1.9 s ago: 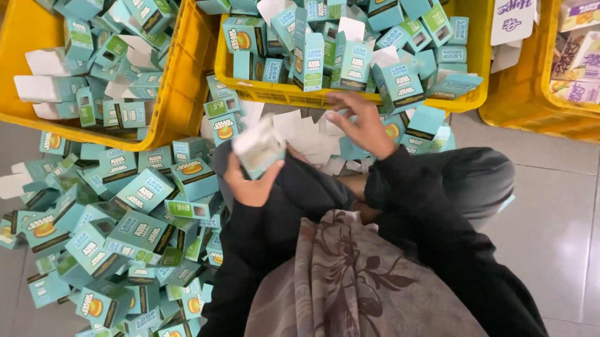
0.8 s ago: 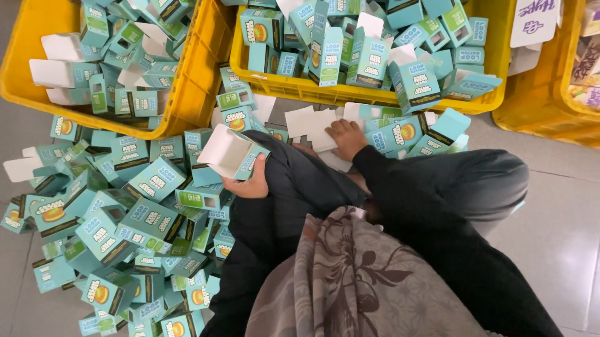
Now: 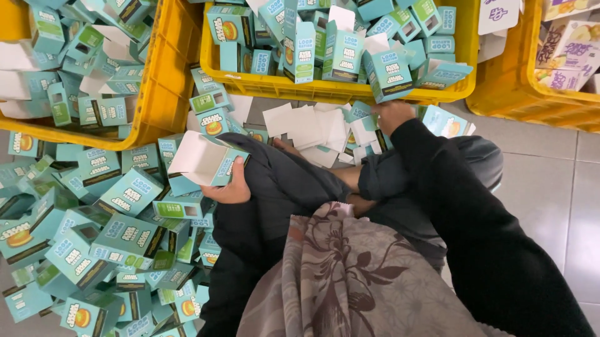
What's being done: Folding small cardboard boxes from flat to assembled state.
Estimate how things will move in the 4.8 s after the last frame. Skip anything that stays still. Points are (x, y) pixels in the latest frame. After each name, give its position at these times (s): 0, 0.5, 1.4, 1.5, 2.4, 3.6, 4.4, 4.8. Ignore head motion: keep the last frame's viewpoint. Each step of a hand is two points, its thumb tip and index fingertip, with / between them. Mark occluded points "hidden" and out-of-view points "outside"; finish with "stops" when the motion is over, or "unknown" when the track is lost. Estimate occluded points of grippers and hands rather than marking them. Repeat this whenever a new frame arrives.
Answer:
teal cardboard box: (211, 162) (212, 162) (221, 164) (222, 163) (211, 166) (213, 163) (334, 140) (346, 146)
white cardboard insert: hidden hidden (331, 131) (331, 131) (369, 122) (482, 155) (456, 149) (362, 150)
teal cardboard box with burger picture: (446, 124) (504, 135) stops
left hand: (244, 154)/(217, 157) (243, 154)/(214, 158) (253, 153)/(216, 157) (253, 152)/(215, 157) (245, 157)/(216, 161) (241, 163)/(213, 158) (345, 153)/(325, 131) (349, 152)/(334, 140)
right hand: (378, 121)/(378, 112) (334, 136)/(343, 112) (286, 130)/(281, 105) (288, 134)/(290, 105) (380, 108)/(376, 96) (497, 166)/(494, 155) (457, 169)/(478, 145) (361, 147)/(351, 144)

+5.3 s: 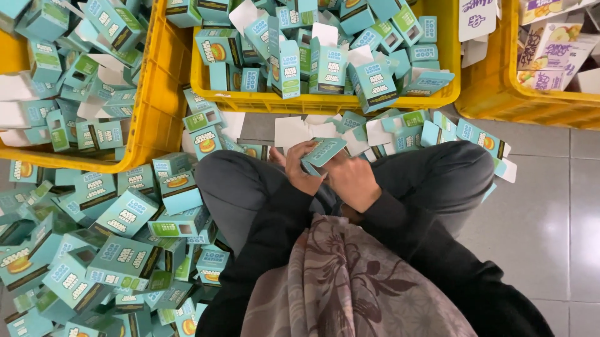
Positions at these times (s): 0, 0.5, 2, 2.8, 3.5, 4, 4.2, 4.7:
teal cardboard box: (322, 155) (320, 156) (341, 201) (334, 186) (333, 174) (333, 176) (337, 178) (330, 173)
left hand: (328, 153)/(314, 150) (325, 154)/(309, 153) (345, 200)/(337, 183) (338, 183)/(322, 158) (345, 198)/(302, 142) (346, 199)/(304, 142) (349, 202)/(309, 143) (343, 196)/(315, 145)
right hand: (329, 162)/(325, 166) (320, 161)/(322, 159) (355, 188)/(355, 184) (343, 178)/(345, 163) (339, 163)/(337, 146) (336, 161)/(336, 149) (348, 153)/(346, 143) (341, 157)/(335, 144)

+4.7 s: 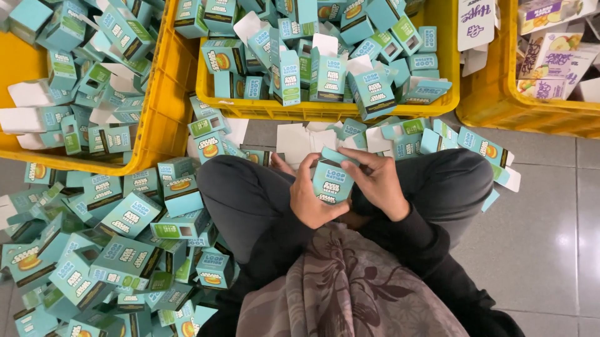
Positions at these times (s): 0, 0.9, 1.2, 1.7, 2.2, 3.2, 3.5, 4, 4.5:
right hand: (343, 162)/(338, 150) (349, 163)/(345, 157) (343, 167)/(344, 159) (349, 167)/(342, 161) (358, 165)/(341, 154) (353, 170)/(344, 163) (352, 170)/(344, 163) (358, 172)/(349, 162) (342, 188)/(343, 163)

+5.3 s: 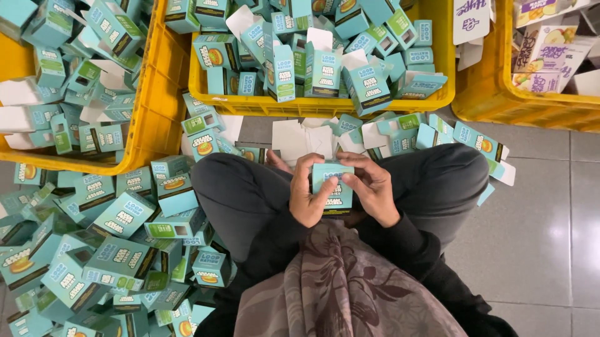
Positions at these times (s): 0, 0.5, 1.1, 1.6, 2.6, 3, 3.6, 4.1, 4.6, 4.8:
teal cardboard box: (332, 188) (332, 186) (327, 190) (64, 236) (103, 222) (115, 233) stops
teal cardboard box: (256, 39) (256, 39) (256, 39) (256, 39) (256, 39) (256, 39) (256, 39) (269, 37) (278, 59) (276, 64)
teal cardboard box: (281, 71) (281, 71) (281, 71) (281, 71) (281, 71) (281, 71) (281, 71) (281, 71) (278, 96) (276, 126)
left hand: (335, 178)/(324, 160) (335, 176)/(322, 168) (331, 182)/(318, 176) (72, 228)/(20, 231) (136, 209)/(68, 211) (229, 169)/(207, 156) (247, 109)/(229, 93) (275, 50)/(246, 28) (279, 75)/(273, 52) (291, 80)/(273, 52)
right hand: (342, 174)/(340, 162) (343, 172)/(339, 164) (340, 178)/(339, 174) (357, 180)/(355, 162) (335, 193)/(330, 179) (323, 192)/(322, 194) (302, 162)/(300, 137) stops

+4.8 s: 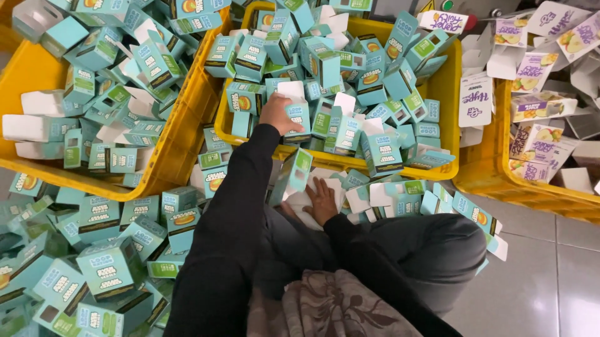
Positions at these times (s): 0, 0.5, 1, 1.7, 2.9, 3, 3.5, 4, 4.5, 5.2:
teal cardboard box: (295, 115) (279, 115) (275, 114) (243, 144) (235, 153) (235, 152) (263, 157) (334, 202) (338, 207) (326, 205)
teal cardboard box: (292, 176) (286, 184) (302, 173) (276, 118) stops
white cardboard insert: hidden hidden hidden (300, 185) (457, 240) (456, 237) (449, 241) (425, 224) hidden hidden
left hand: (306, 130)/(291, 103) (285, 120)/(273, 108) (283, 120)/(261, 102) (269, 156)/(236, 140) (247, 158)/(224, 145) (245, 157)/(222, 144) (273, 171)/(251, 152) (337, 213)/(318, 187) (319, 235)/(321, 190) (326, 199)/(309, 190)
right hand: (303, 207)/(305, 184) (292, 209)/(287, 181) (318, 174)/(319, 166) (306, 166)/(305, 158) (461, 262)/(456, 254) (459, 256)/(461, 255) (458, 251)/(459, 240) (424, 243)/(433, 222) (342, 209)/(321, 194) (331, 204)/(322, 212)

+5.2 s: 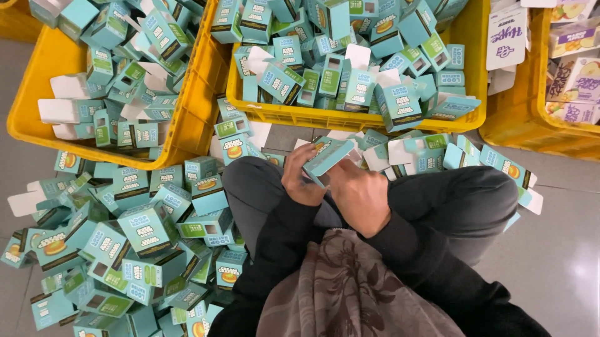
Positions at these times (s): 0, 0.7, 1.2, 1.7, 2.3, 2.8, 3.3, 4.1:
teal cardboard box: (327, 158) (324, 157) (339, 174) (348, 190) (352, 178) (350, 178) (350, 181) (354, 197)
left hand: (332, 158)/(315, 151) (326, 154)/(313, 149) (345, 180)/(312, 134) (338, 184)/(336, 159) (367, 199)/(315, 143) (365, 201)/(312, 142) (370, 199)/(312, 142) (369, 204)/(346, 168)
right hand: (337, 162)/(329, 172) (326, 162)/(329, 171) (353, 178)/(363, 140) (364, 183)/(371, 177) (366, 161)/(361, 151) (366, 164)/(358, 152) (369, 174)/(356, 155) (364, 186)/(359, 175)

